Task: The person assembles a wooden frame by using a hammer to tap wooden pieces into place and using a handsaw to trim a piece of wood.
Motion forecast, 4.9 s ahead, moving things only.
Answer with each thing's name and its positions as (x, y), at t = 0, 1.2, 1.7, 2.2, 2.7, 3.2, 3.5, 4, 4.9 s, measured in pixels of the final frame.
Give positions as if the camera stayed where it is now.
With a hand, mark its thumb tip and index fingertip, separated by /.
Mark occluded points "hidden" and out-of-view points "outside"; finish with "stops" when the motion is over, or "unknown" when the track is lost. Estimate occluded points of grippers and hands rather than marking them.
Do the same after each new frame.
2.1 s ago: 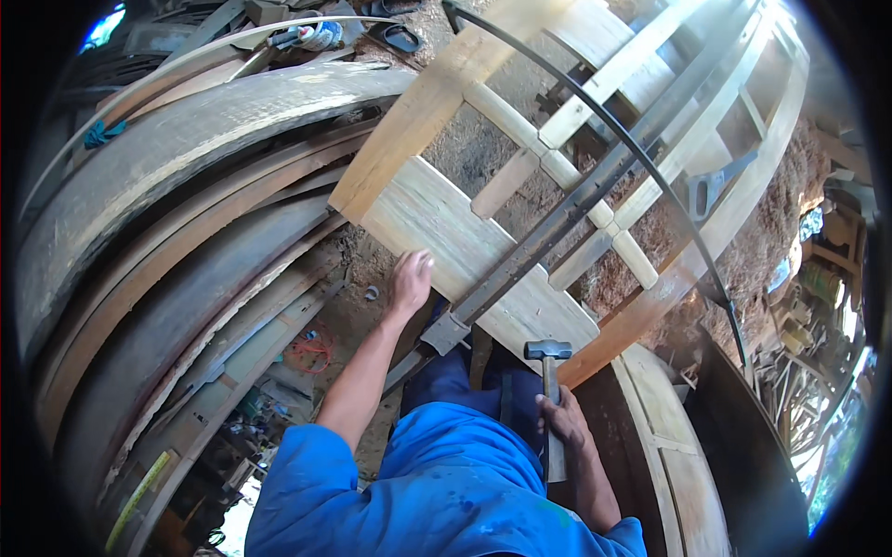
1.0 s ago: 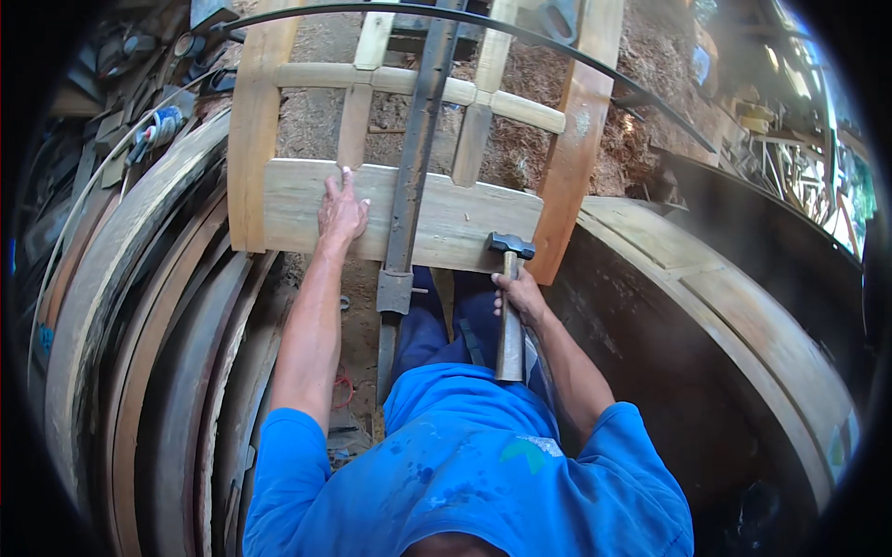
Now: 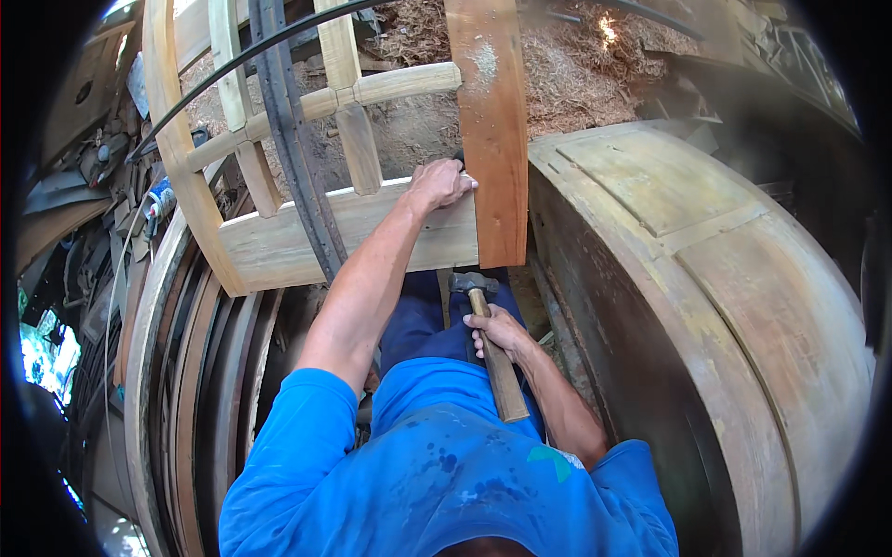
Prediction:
steel hammer with wooden handle: (489, 334) (525, 297) (523, 234) (538, 230) (557, 220) (555, 214) stops
left hand: (472, 186)/(455, 174) (487, 184)/(470, 155) (389, 331)/(375, 313) unknown
right hand: (466, 320)/(475, 320) (505, 293)/(514, 292) (501, 229)/(510, 229) (532, 261)/(542, 221) (600, 259)/(605, 218) (607, 248)/(612, 212) (602, 244)/(613, 209) (597, 247)/(611, 216) (613, 243)/(611, 215)

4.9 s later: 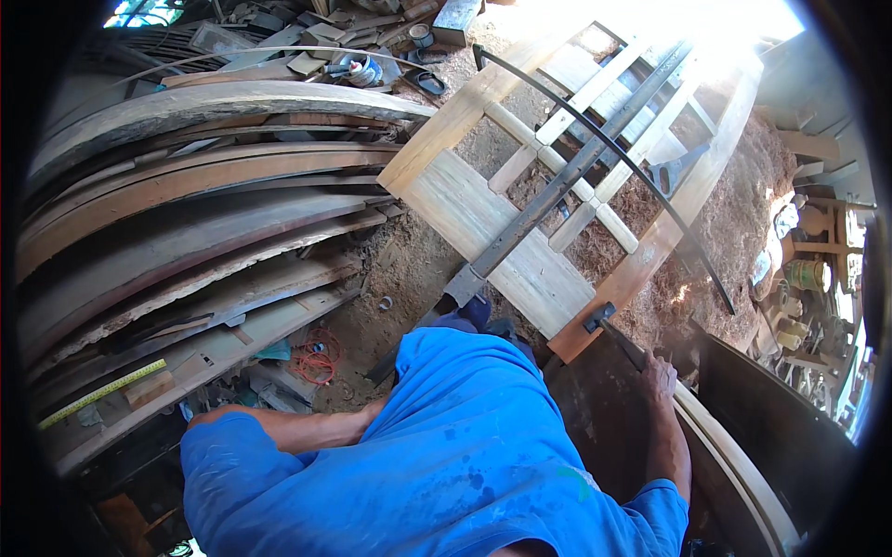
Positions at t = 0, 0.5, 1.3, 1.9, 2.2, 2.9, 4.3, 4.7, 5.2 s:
steel hammer with wooden handle: (622, 340) (619, 338) (622, 337) (609, 324) (470, 263) (400, 261) (520, 362) (511, 367) (476, 355)
right hand: (639, 375)/(649, 359) (638, 375)/(649, 355) (633, 369)/(648, 358) (623, 340)/(597, 315) (498, 270)/(492, 258) (414, 266)/(402, 258) (506, 361)/(501, 364) (507, 363)/(497, 364) (480, 345)/(475, 345)

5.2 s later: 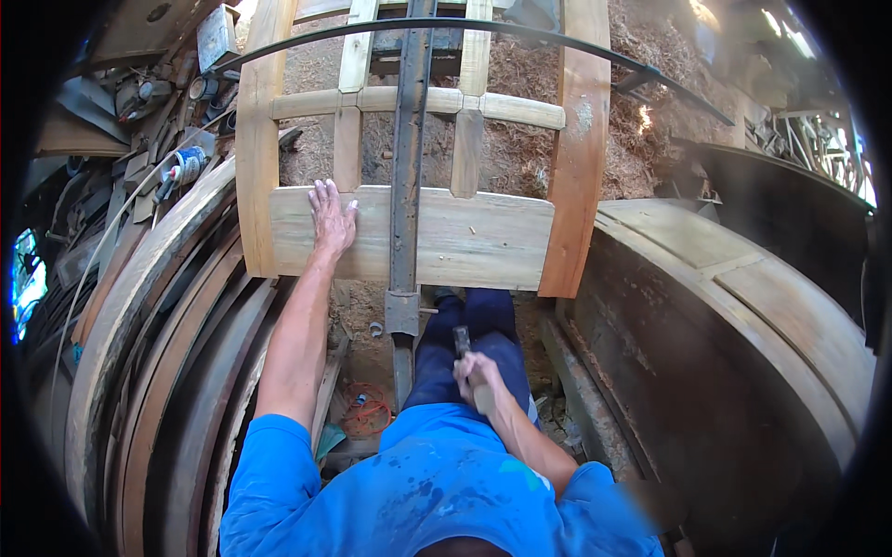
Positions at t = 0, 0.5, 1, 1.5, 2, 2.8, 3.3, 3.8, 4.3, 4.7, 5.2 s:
steel hammer with wooden handle: (471, 366) (459, 366) (467, 355) (564, 305) (569, 282) stops
right hand: (468, 350)/(463, 353) (454, 352)/(454, 358) (462, 359)/(454, 352) (546, 322)/(556, 302) (554, 304)/(576, 284) (547, 238)/(553, 212) (551, 244)/(554, 207) (549, 249)/(554, 210) (545, 247)/(553, 210) (543, 247)/(552, 210) (530, 227)/(531, 198)

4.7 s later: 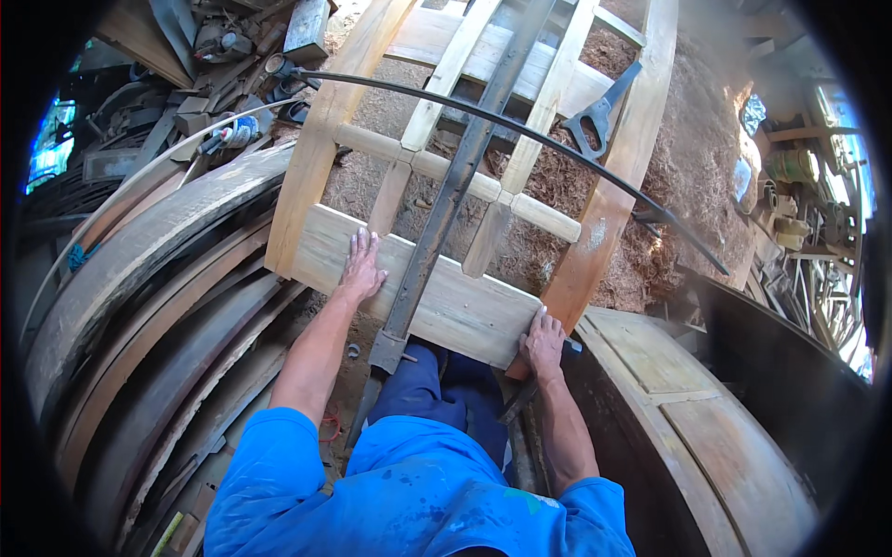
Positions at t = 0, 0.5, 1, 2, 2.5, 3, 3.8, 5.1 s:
left hand: (385, 274)/(373, 233) (384, 277)/(371, 233) (381, 278)/(368, 237) (398, 170)/(379, 180) (401, 172)/(388, 180) (397, 172)/(392, 179) (412, 172)/(401, 178) (405, 177)/(398, 181)
right hand: (527, 336)/(545, 308) (521, 317)/(531, 293) (470, 274)/(488, 260) (478, 272)/(503, 242) (497, 224)/(506, 209) (522, 171)/(550, 174) (529, 162)/(550, 174) (529, 166)/(547, 179)

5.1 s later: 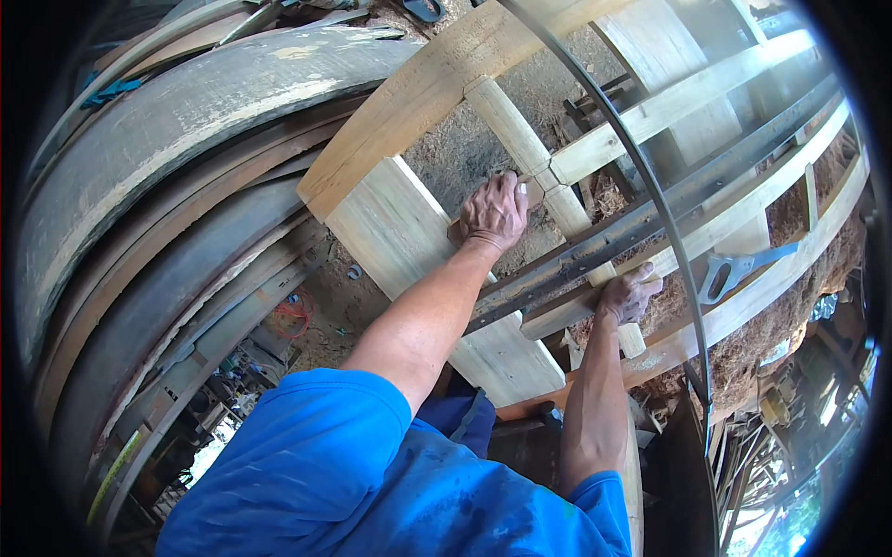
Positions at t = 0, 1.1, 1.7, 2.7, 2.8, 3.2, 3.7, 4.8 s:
left hand: (524, 187)/(511, 184) (524, 187)/(510, 182) (527, 189)/(511, 185) (515, 186)/(499, 182) (514, 186)/(498, 182) (514, 184)/(497, 183) (513, 184)/(497, 178) (510, 178)/(493, 176)
right hand: (649, 263)/(652, 278) (649, 263)/(652, 279) (647, 269)/(656, 284) (631, 259)/(639, 273) (631, 259)/(639, 272) stops

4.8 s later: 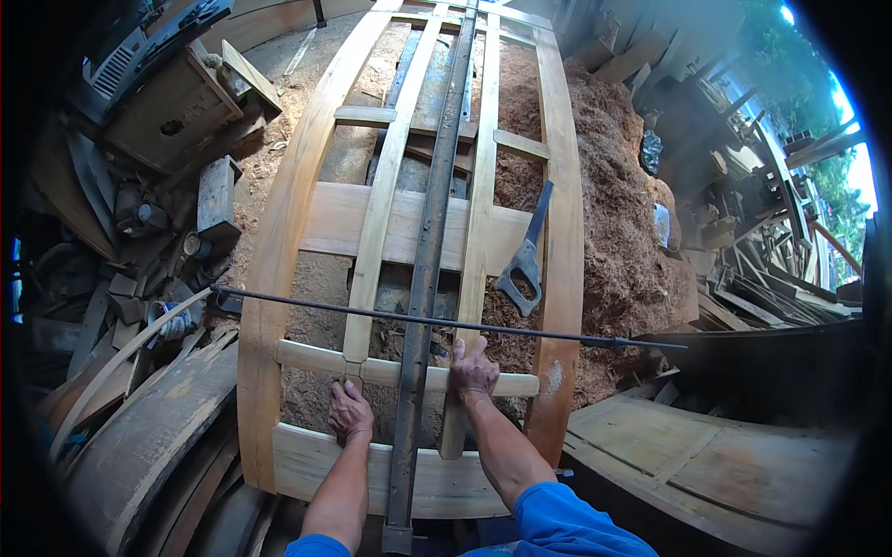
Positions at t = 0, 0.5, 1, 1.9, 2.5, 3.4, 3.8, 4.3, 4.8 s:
steel hammer with wooden handle: (557, 475) (557, 475) (557, 475) (557, 475) (563, 485) (619, 425) (595, 425) (528, 502) (455, 462)
left hand: (348, 383)/(341, 390) (344, 381)/(338, 388) (341, 378)/(332, 386) (323, 371)/(304, 364) (422, 412)/(378, 388) (422, 397)/(390, 363) (423, 395)/(391, 363) (415, 406)/(378, 371) (381, 550)/(364, 531)
right hand: (459, 343)/(477, 346) (457, 342)/(474, 346) (455, 340)/(471, 344) (522, 513)/(549, 492) (557, 490)/(564, 482) (608, 430)/(614, 424) (586, 433)/(591, 428) (523, 519)/(530, 509) (447, 471)/(462, 464)

